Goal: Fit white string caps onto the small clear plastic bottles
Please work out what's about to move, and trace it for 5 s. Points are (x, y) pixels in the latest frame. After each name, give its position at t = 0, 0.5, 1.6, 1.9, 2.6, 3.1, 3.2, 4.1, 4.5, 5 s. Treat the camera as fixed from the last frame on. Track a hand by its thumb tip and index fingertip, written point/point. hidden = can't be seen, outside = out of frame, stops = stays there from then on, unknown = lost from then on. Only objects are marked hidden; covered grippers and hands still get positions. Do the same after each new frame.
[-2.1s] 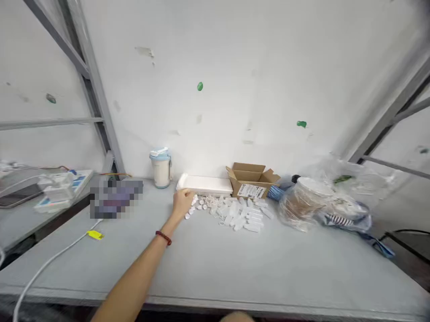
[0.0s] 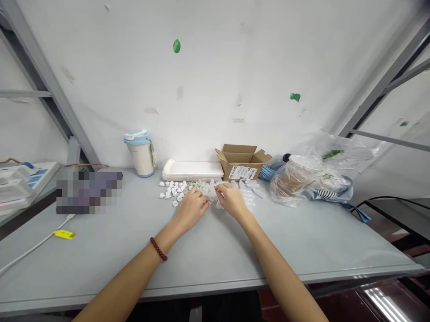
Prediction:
small clear plastic bottle: hidden hidden (221, 189) (219, 183) (206, 192) (202, 191) (203, 192) (206, 194) (205, 192) (203, 190)
left hand: (207, 201)/(208, 204) (191, 186)/(195, 186) (191, 187)/(194, 188) (190, 184)/(192, 184) (192, 185)/(194, 184) (197, 187)/(198, 185) (198, 187)/(198, 186) (202, 193)/(206, 191) (204, 192)/(205, 190) (202, 192)/(201, 197)
right hand: (218, 191)/(214, 191) (217, 194)/(212, 194) (217, 187)/(216, 183) (219, 184)/(223, 181) (204, 196)/(208, 191) (203, 196)/(209, 194) (202, 197)/(208, 193) (203, 196)/(205, 191) (204, 194)/(202, 191) (201, 199)/(203, 188)

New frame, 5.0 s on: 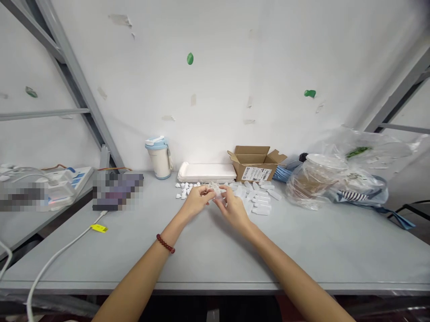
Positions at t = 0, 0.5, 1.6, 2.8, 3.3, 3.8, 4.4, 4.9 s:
small clear plastic bottle: (217, 191) (218, 192) (220, 195) (222, 197) (218, 198) (218, 197) (187, 208) (180, 206)
left hand: (216, 192)/(215, 197) (213, 191)/(215, 191) (221, 201)/(224, 190) (210, 202)/(202, 195) (209, 190)/(208, 188) (221, 207)/(218, 190) (186, 218)/(188, 205) (178, 217)/(183, 202)
right hand: (215, 199)/(217, 188) (221, 189)/(220, 191) (220, 189)/(220, 189) (221, 189)/(221, 191) (217, 193)/(217, 194) (218, 192)/(217, 193) (202, 217)/(201, 208) (202, 214)/(203, 207)

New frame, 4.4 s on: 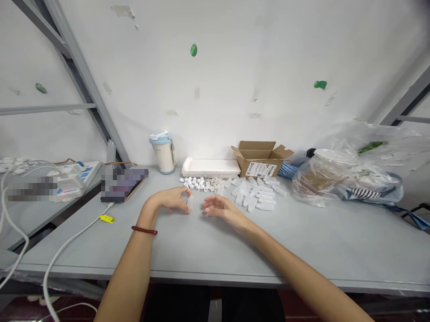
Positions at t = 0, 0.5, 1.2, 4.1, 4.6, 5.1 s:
small clear plastic bottle: (190, 202) (184, 200) (182, 202) stops
left hand: (189, 212)/(192, 199) (182, 211)/(187, 196) (177, 214)/(186, 197) (220, 223)/(221, 212) (218, 206)/(221, 205) (216, 203)/(219, 203)
right hand: (205, 211)/(205, 202) (206, 208)/(207, 202) (208, 206)/(209, 204) (195, 223)/(191, 227) (270, 215)/(265, 220) (321, 218)/(331, 230)

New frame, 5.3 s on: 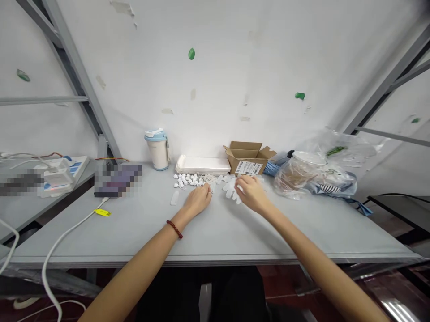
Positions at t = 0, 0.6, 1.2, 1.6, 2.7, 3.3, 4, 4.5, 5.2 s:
small clear plastic bottle: hidden hidden (234, 183) (237, 181) (215, 190) stops
left hand: (207, 194)/(210, 194) (212, 193)/(214, 192) (210, 185)/(211, 186) (211, 186)/(212, 187) (211, 189)/(214, 189) (210, 190)/(216, 190) (210, 190)/(214, 190) (210, 191)/(214, 191) (217, 200)/(220, 189)
right hand: (238, 186)/(238, 188) (227, 187)/(228, 183) (235, 186)/(230, 185) (236, 179)/(233, 177) (215, 195)/(217, 188) (215, 196)/(217, 191) (215, 196)/(213, 191) (216, 194)/(212, 191) (216, 192)/(214, 189)

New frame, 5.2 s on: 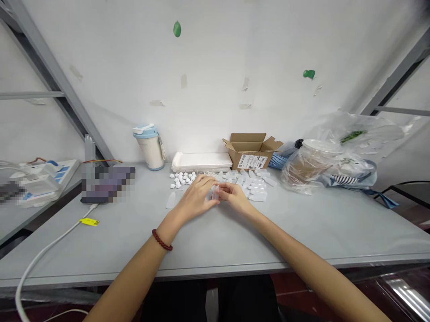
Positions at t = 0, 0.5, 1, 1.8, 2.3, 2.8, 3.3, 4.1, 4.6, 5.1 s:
small clear plastic bottle: (215, 192) (208, 198) (185, 195) (177, 197) (173, 199) (176, 201) (175, 200) (177, 198) (181, 200) (181, 200)
left hand: (217, 200)/(220, 188) (212, 208)/(215, 192) (188, 207)/(185, 193) (176, 206)/(178, 191) (165, 211)/(169, 194) (169, 210)/(174, 195) (169, 212)/(174, 196) (178, 205)/(173, 194) (194, 179)/(193, 181) (205, 173)/(204, 179)
right hand: (216, 191)/(214, 188) (208, 199)/(210, 199) (204, 208)/(198, 199) (180, 210)/(179, 194) (173, 215)/(177, 193) (175, 213)/(177, 195) (176, 213)/(176, 197) (176, 214)/(179, 195) (219, 175)/(214, 175) (218, 182)/(211, 182)

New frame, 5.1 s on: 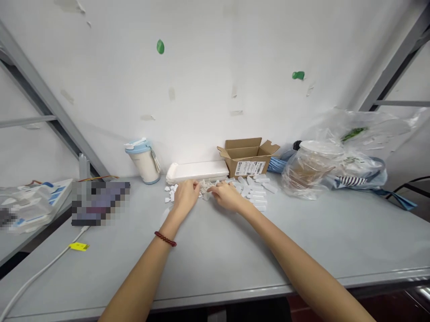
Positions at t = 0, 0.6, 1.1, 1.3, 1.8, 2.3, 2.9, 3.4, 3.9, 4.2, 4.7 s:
small clear plastic bottle: hidden hidden (218, 186) (215, 188) (212, 188) (210, 187) (209, 184) (210, 184) (212, 188) (212, 189) (210, 192)
left hand: (200, 185)/(200, 190) (192, 180)/(191, 184) (199, 183)/(201, 187) (199, 182)/(201, 185) (202, 185)/(202, 186) (206, 187)/(208, 183) (208, 184)/(210, 191) (206, 188)/(208, 182) (213, 196)/(216, 182) stops
right hand: (214, 193)/(207, 193) (212, 194)/(211, 195) (217, 192)/(213, 181) (216, 194)/(211, 181) (215, 194)/(208, 181) (213, 193)/(208, 184) (211, 190)/(206, 184) (210, 190)/(209, 184) (212, 186)/(207, 185) stops

